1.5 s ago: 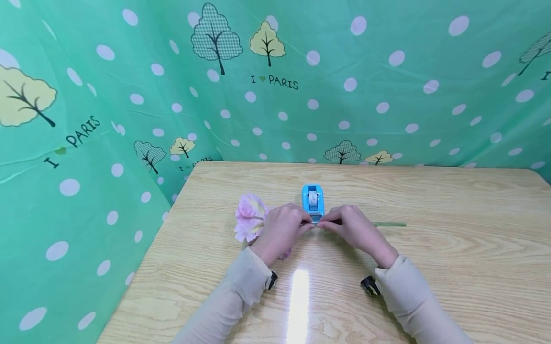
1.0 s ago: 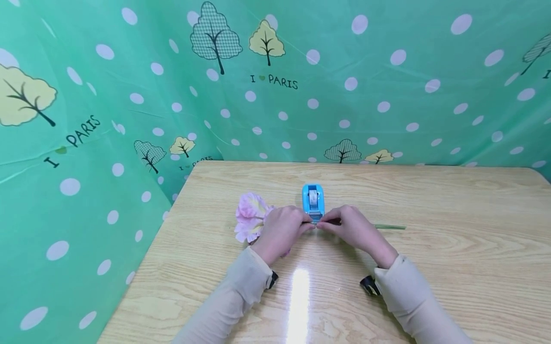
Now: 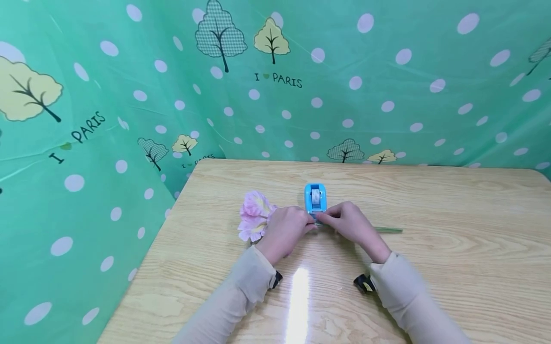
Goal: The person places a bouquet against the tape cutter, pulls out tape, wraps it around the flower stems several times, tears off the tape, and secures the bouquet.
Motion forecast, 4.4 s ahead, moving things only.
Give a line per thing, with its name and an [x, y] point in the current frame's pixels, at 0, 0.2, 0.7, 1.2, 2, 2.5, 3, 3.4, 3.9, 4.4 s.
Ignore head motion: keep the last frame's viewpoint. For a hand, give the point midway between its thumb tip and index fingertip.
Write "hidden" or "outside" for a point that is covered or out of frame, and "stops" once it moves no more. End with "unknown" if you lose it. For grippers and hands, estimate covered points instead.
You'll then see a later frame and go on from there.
right hand: [317, 223] [316, 223] [315, 222] [315, 222] [319, 225] [323, 222] [320, 213] [316, 220] [315, 222] [318, 224]

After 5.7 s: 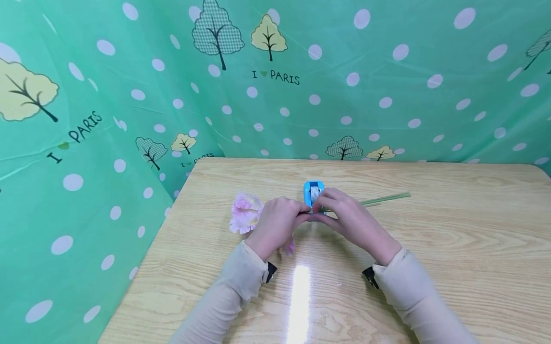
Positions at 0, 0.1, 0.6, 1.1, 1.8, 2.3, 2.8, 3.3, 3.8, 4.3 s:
pink artificial flower bouquet: [310, 211] [310, 211] [311, 212] [313, 214] [313, 214] [311, 215] [310, 212] [320, 208] [321, 201] [319, 200]
left hand: [310, 219] [310, 219] [314, 218] [317, 217] [309, 215] [307, 218] [304, 209] [321, 202] [327, 223] [329, 228]
right hand: [312, 219] [312, 219] [313, 217] [316, 215] [319, 221] [318, 227] [315, 221] [317, 210] stops

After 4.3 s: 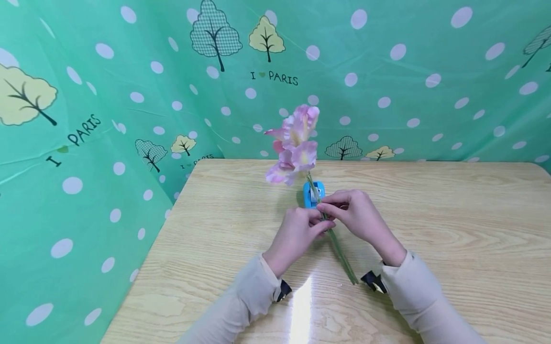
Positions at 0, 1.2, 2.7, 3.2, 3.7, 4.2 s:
pink artificial flower bouquet: [319, 201] [346, 203] [399, 211] [399, 217] stops
left hand: [329, 229] [353, 233] [407, 240] [411, 245] [409, 243] [406, 240]
right hand: [316, 208] [344, 212] [395, 221] [399, 225] stops

